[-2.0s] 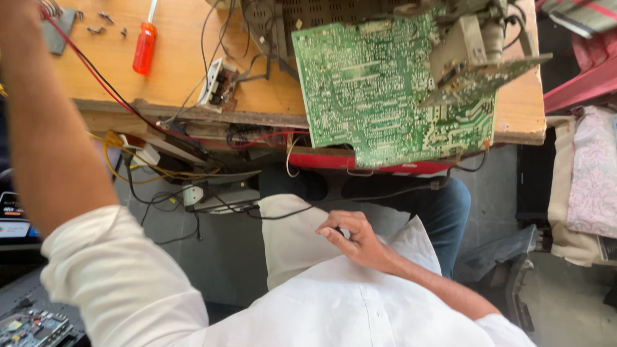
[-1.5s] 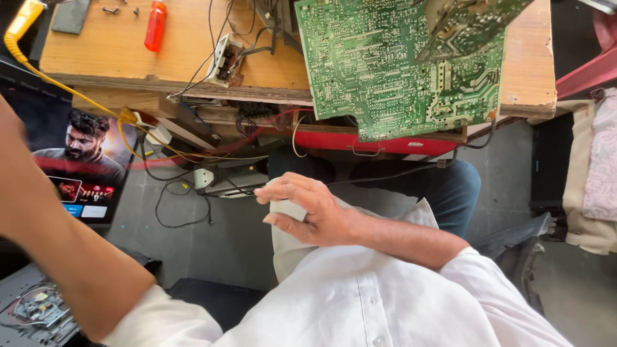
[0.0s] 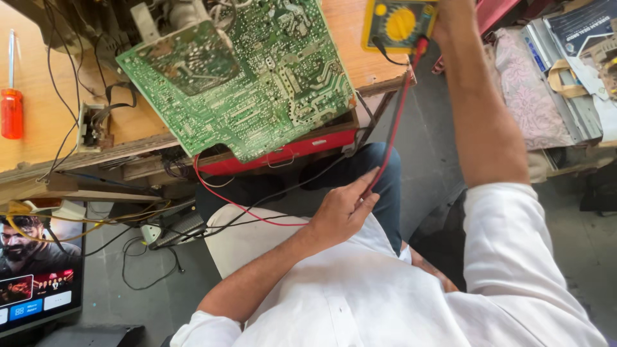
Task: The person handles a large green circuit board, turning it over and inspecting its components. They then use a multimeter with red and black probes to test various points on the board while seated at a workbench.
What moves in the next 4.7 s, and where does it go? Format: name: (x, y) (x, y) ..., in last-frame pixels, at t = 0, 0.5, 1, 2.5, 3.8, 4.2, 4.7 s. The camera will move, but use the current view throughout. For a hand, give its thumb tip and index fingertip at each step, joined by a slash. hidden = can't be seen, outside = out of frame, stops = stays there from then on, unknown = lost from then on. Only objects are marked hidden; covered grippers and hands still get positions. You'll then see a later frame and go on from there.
red-tipped test probe with red lead: hidden hidden hidden hidden (262, 210) (277, 201) (244, 156)
black-tipped test probe with black lead: hidden hidden hidden hidden (256, 261) (194, 239) (196, 224)
left hand: (375, 198)/(376, 169) (363, 168)/(367, 146) (377, 156)/(384, 134) (292, 189)/(291, 176) (289, 280)/(306, 256) (186, 250)/(226, 222) (198, 225)/(203, 189)

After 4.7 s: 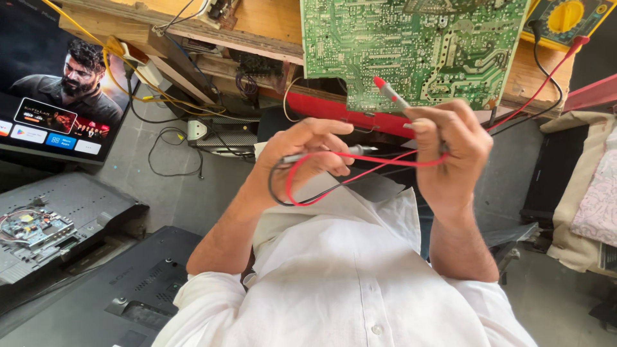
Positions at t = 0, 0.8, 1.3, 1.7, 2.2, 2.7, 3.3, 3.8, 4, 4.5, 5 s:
red-tipped test probe with red lead: (409, 112) (534, 152) (552, 141) (544, 134) (539, 132) (537, 132) (536, 89) (567, 44) (568, 41) (562, 40) (564, 32)
black-tipped test probe with black lead: (326, 154) (230, 29) outside outside outside (270, 4) (268, 8) stops
large green circuit board: (410, 34) (410, 34) (410, 34) (410, 34) (405, 19) (406, 21) (395, 23) stops
left hand: (333, 157)/(345, 124) (222, 19)/(228, 17) outside outside outside (297, 2)/outside (293, 4)/outside stops
right hand: (416, 116)/(415, 116) (566, 177)/(544, 147) (564, 159)/(558, 143) (559, 149)/(545, 138) (556, 149)/(539, 139) (545, 143)/(546, 130) (522, 81)/(543, 82) (556, 59)/(575, 35) (557, 52)/(576, 29) (549, 48)/(564, 31) (552, 37)/(570, 22)

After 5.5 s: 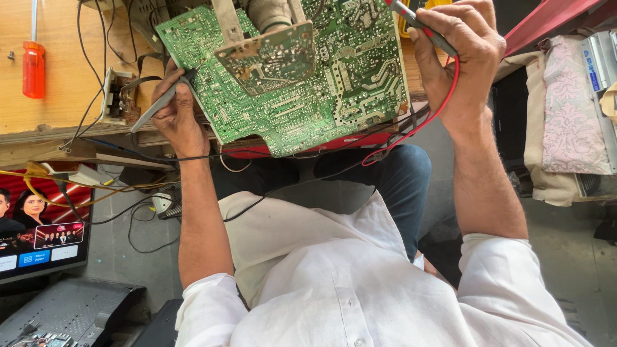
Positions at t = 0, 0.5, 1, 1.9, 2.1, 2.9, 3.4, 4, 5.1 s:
red-tipped test probe with red lead: (420, 27) (424, 26) (390, 61) (378, 65) (378, 65) (373, 64) (365, 68) stops
right hand: (419, 34)/(421, 19) (422, 35)/(424, 18) (387, 67)/(388, 55) (373, 72)/(376, 59) (374, 73)/(376, 59) (368, 73)/(370, 58) (359, 79)/(361, 60) stops

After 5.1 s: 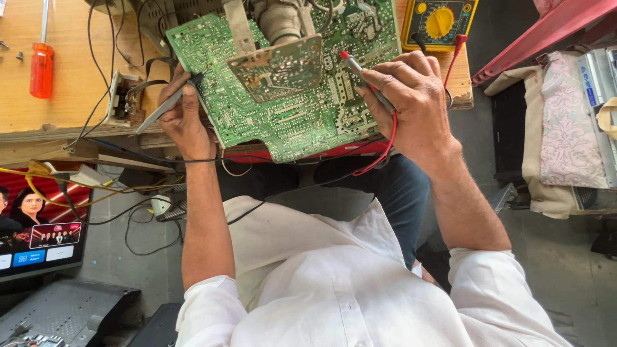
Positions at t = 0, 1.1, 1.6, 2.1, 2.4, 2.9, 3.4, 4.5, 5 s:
red-tipped test probe with red lead: (367, 82) (365, 47) (359, 49) (358, 51) (362, 49) (408, 37) (407, 37) (392, 44) (394, 43)
right hand: (362, 90)/(363, 74) (363, 58)/(365, 38) (353, 62)/(357, 39) (350, 63)/(355, 40) (358, 57)/(366, 36) (406, 44)/(409, 29) (403, 46)/(406, 31) (383, 52)/(391, 29) (385, 53)/(393, 31)

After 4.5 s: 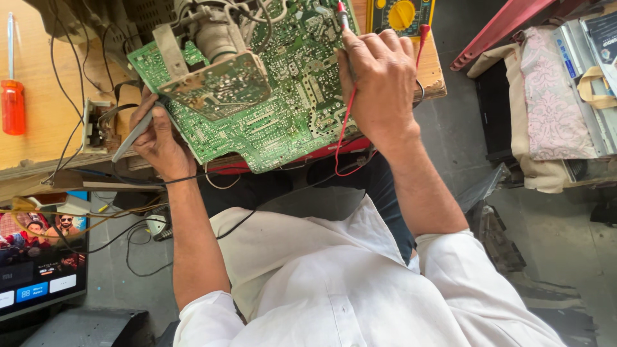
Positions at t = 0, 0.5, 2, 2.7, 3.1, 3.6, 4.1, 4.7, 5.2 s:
red-tipped test probe with red lead: (348, 43) (349, 42) (317, 152) (314, 140) (315, 140) (318, 139) (428, 35) (406, 36) (408, 37)
large green circuit board: (255, 86) (256, 85) (268, 91) (266, 93) (265, 91) (259, 86) (258, 87) (261, 87) (265, 88)
right hand: (341, 52)/(345, 29) (343, 52)/(347, 30) (311, 150)/(308, 140) (307, 139)/(305, 130) (308, 138)/(306, 127) (311, 135)/(311, 124) (430, 22)/(424, 11) (414, 33)/(404, 24) (416, 31)/(409, 31)

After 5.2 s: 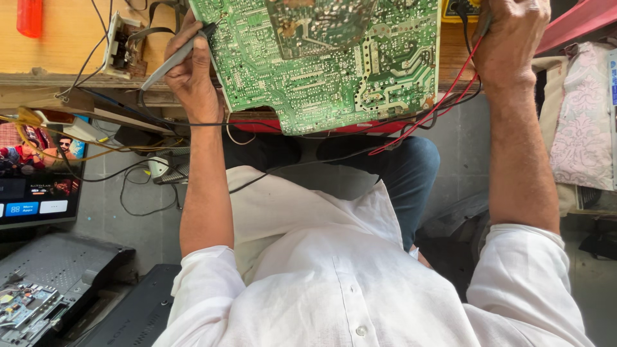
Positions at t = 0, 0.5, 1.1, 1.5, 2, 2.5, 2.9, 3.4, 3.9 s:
red-tipped test probe with red lead: (484, 19) (536, 60) (367, 111) (365, 109) (366, 108) (367, 108) (364, 108) (363, 114) (370, 113)
right hand: (495, 14)/(488, 13) (506, 56)/(505, 42) (357, 105)/(361, 91) (356, 102)/(360, 89) (357, 100)/(361, 88) (357, 100)/(361, 88) (355, 100)/(359, 88) (352, 109)/(358, 93) (358, 106)/(365, 93)

